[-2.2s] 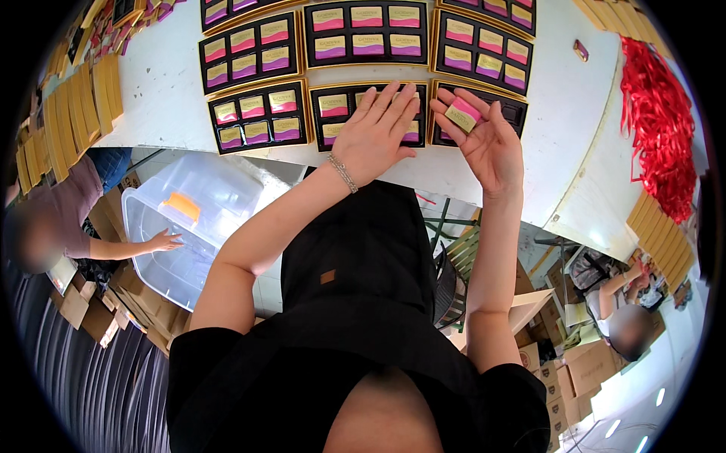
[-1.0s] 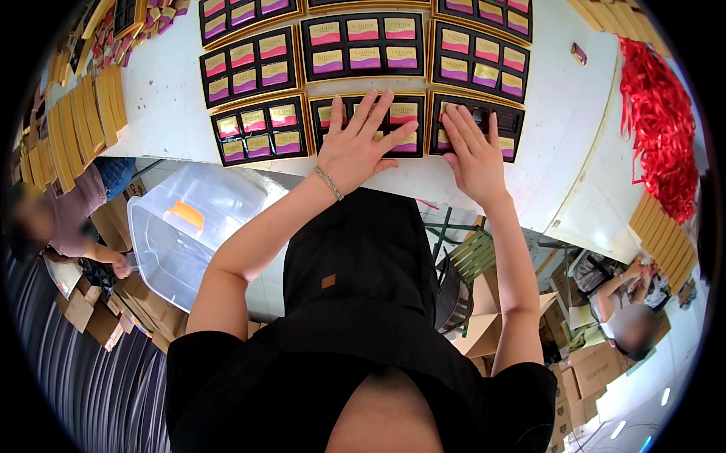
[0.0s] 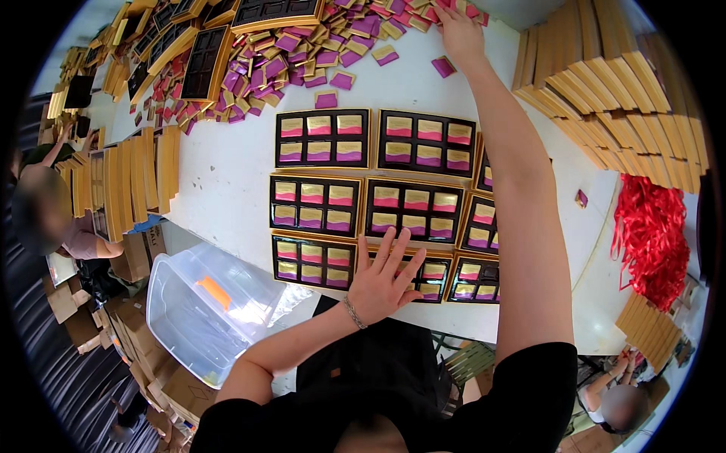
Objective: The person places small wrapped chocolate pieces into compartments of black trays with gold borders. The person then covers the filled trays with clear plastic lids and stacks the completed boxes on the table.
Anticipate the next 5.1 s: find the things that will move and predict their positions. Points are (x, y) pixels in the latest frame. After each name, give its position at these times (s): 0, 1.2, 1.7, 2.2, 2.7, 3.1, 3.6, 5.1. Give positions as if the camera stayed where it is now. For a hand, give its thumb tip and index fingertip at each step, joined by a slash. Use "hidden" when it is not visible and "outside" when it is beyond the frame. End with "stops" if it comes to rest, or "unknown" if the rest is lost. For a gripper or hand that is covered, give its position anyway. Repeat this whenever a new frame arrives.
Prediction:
left hand: (420, 295)/(421, 249) (480, 163)/(477, 147) (493, 258)/(491, 248) (422, 50)/(408, 36) (225, 275)/(192, 273) (235, 331)/(223, 338) (199, 262)/(198, 271) (210, 284)/(210, 280)
right hand: (432, 25)/(436, 8) (511, 268)/(516, 265) (499, 277)/(511, 263) (490, 268)/(498, 254) (462, 282)/(491, 249) (487, 280)/(501, 253) (510, 282)/(533, 260) (202, 270)/(215, 255)

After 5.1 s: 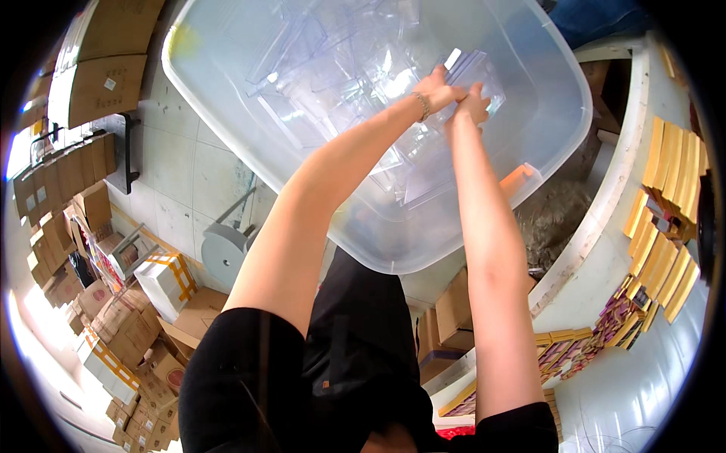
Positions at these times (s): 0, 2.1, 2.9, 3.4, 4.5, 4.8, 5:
bunch of clear plastic lids: (463, 75) (466, 397) (584, 377) stops
clear plastic lid: hidden (536, 405) (521, 376) (515, 351) (503, 360) stops
left hand: (459, 98)/(436, 69) (555, 382)/(552, 377) (500, 339)/(549, 335) (497, 325)/(546, 328) (530, 335)/(552, 310) (556, 351)/(577, 335) (561, 387)/(590, 372)
right hand: (477, 83)/(481, 100) (507, 433)/(514, 402) (484, 383)/(528, 385) (481, 352)/(527, 350) (567, 369)/(569, 384) (570, 369)/(577, 371) (556, 397)/(563, 390)

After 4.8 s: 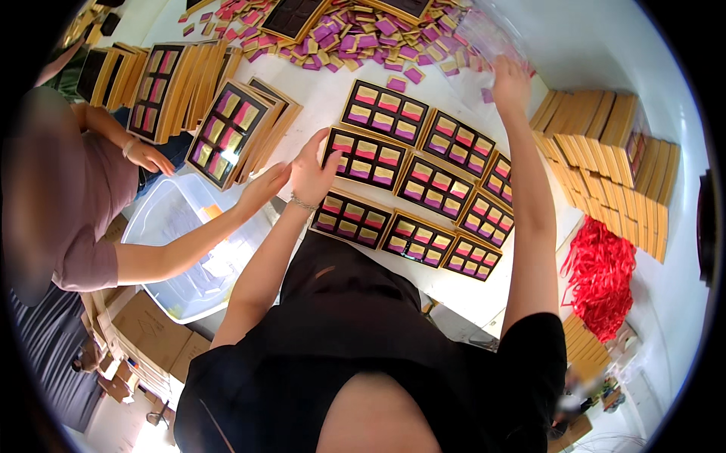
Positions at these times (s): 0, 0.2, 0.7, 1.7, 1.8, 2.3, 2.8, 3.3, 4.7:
black tray with gold border: (365, 159) (365, 159) (365, 159) (350, 158) (350, 158) (348, 159) (349, 164) (354, 167) (354, 167)
clear plastic lid: (479, 62) (396, 132) (368, 162) (349, 158) (348, 159) (348, 159) (349, 164) (354, 167) (354, 167)
clear plastic lid: hidden hidden hidden hidden hidden hidden hidden (447, 71) (370, 105)
left hand: (341, 156)/(323, 127) (366, 158)/(342, 110) (330, 174)/(313, 121) (323, 176)/(320, 119) (323, 177)/(320, 120) (324, 177)/(320, 120) (324, 152)/(321, 127) (332, 126)/(327, 104) (342, 96)/(338, 90)
right hand: (488, 70)/(496, 55) (451, 133)/(444, 118) (385, 197)/(388, 145) (359, 187)/(355, 141) (359, 187)/(355, 143) (360, 187)/(354, 144) (370, 167)/(383, 123) (433, 99)/(477, 72) (391, 139)/(377, 99)

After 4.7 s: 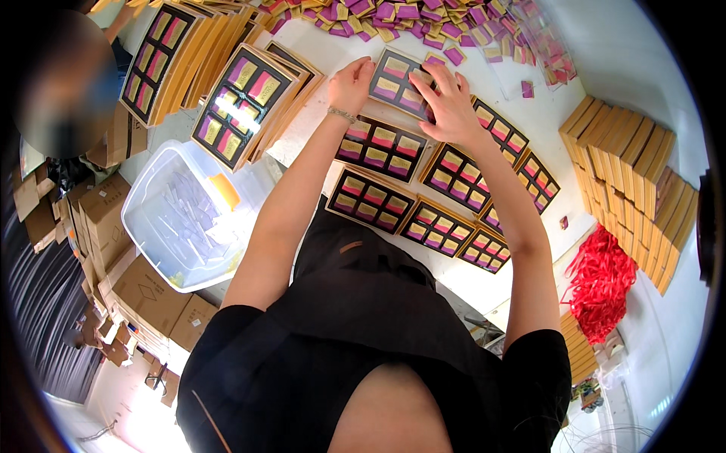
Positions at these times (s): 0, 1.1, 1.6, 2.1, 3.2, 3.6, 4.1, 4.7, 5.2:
black tray with gold border: (408, 85) (389, 79) stops
black tray with gold border: (497, 130) (497, 130) (497, 130) (489, 135) (473, 107) (483, 85) (483, 85) (483, 85) (480, 90)
black tray with gold border: (458, 178) (458, 178) (458, 178) (458, 178) (458, 178) (458, 178) (458, 178) (463, 176) (491, 88)
clear plastic lid: (406, 83) (389, 80) stops
clear plastic lid: hidden (515, 60) (497, 134) (487, 132) (472, 107) (483, 85) (483, 85) (483, 85) hidden
clear plastic lid: hidden hidden hidden hidden hidden (546, 99) (463, 178) (462, 175) (492, 89)
left hand: (374, 67)/(368, 59) (409, 100)/(407, 65) (484, 135)/(477, 122) (466, 97)/(447, 89) (479, 123)/(498, 101) (508, 102)/(507, 54) (430, 160)/(425, 143) (429, 163)/(432, 134) (452, 74)/(435, 46)
right hand: (423, 120)/(414, 77) (490, 72)/(524, 50) (499, 188)/(531, 137) (489, 168)/(512, 123) (527, 71)/(549, 60) (562, 130)/(563, 102) (458, 213)/(474, 168) (455, 201)/(466, 157) (500, 96)/(534, 79)

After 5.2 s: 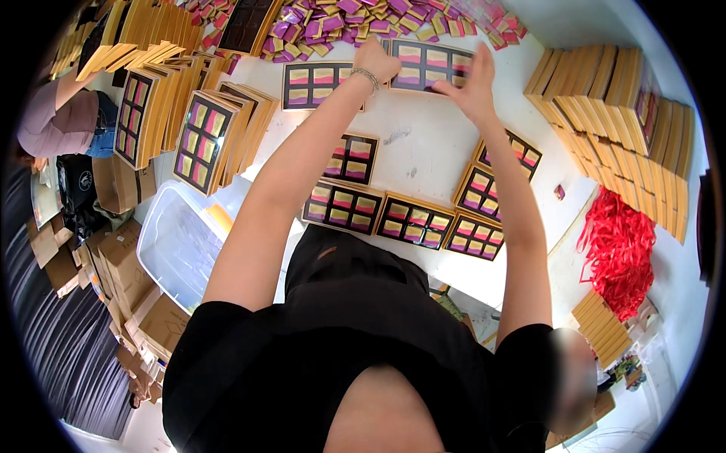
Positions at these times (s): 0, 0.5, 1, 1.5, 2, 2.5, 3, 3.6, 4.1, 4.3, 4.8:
black tray with gold border: (320, 85) (346, 97) (356, 147) (340, 95) hidden hidden hidden hidden hidden hidden hidden
black tray with gold border: (427, 75) (348, 91) (357, 143) (341, 91) hidden hidden hidden hidden hidden hidden hidden
black tray with gold border: (344, 156) (344, 156) (357, 154) (341, 99) hidden hidden hidden hidden hidden hidden hidden
black tray with gold border: (429, 68) (346, 88) (351, 144) (338, 88) (333, 81) stops
black tray with gold border: (341, 207) (341, 207) (341, 207) (341, 207) (342, 210) (332, 176) (343, 170) (329, 167) (293, 167) stops
black tray with gold border: (415, 222) (415, 222) (415, 222) (415, 222) (415, 222) (415, 222) (415, 222) (415, 222) (411, 196) (402, 173) (396, 170)
clear plastic lid: (341, 207) (341, 207) (341, 207) (341, 207) (342, 210) (332, 176) (343, 170) (329, 167) (293, 167) stops
clear plastic lid: (429, 68) (344, 88) (348, 145) (338, 89) (333, 81) stops
clear plastic lid: hidden hidden hidden hidden hidden (471, 15) (342, 201) (399, 213) (414, 213) (403, 189) (394, 173)
left hand: (396, 67)/(376, 46) (328, 76)/(309, 61) (334, 121)/(317, 104) (318, 69)/(314, 60) (315, 233)/(325, 188) (308, 195)/(305, 148) (331, 207)/(333, 189) (315, 163)/(300, 140) (377, 198)/(403, 152) (372, 171)/(381, 123) (380, 152)/(372, 133)
right hand: (445, 74)/(475, 46) (381, 85)/(394, 75) (393, 121)/(393, 114) (377, 72)/(372, 74) (463, 22)/outside (469, 39)/(503, 8) (383, 242)/(369, 179) (426, 225)/(424, 180) (427, 233)/(450, 192) (411, 217)/(426, 174) (404, 200)/(413, 153)

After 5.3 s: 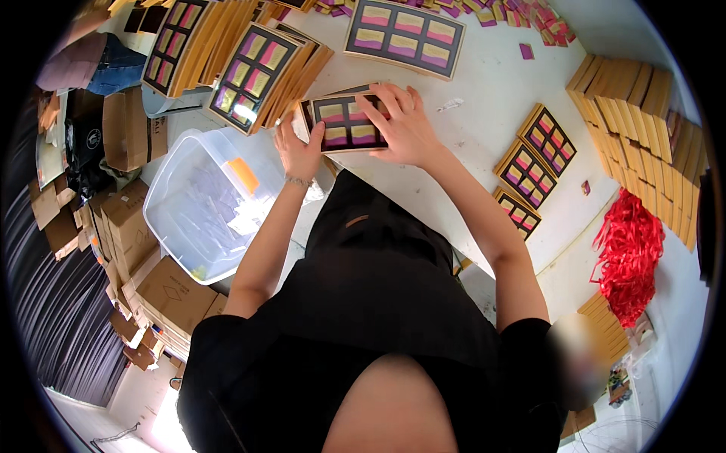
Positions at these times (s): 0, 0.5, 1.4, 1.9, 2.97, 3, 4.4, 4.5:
black tray with gold border: (549, 140) (549, 140) (555, 139) (552, 120) (557, 118) (557, 118) (546, 116) (546, 116)
black tray with gold border: (340, 116) (379, 94) stops
black tray with gold border: (349, 122) (381, 90) stops
clear plastic lid: (349, 122) (381, 90) stops
clear plastic lid: hidden hidden (573, 139) (548, 120) (555, 129) (556, 123) (544, 116) (544, 116)
left hand: (325, 127)/(304, 112) (342, 77)/(333, 61) (517, 139)/(546, 102) (510, 116)/(535, 77) (533, 113)/(531, 111) (534, 110)/(532, 110) (530, 98)/(522, 85) (530, 96)/(522, 83)
right hand: (379, 150)/(368, 99) (427, 100)/(452, 85) (556, 168)/(588, 140) (548, 155)/(574, 119) (602, 154)/(583, 141) (600, 151)/(585, 139) (564, 129)/(571, 125) (565, 127)/(571, 122)

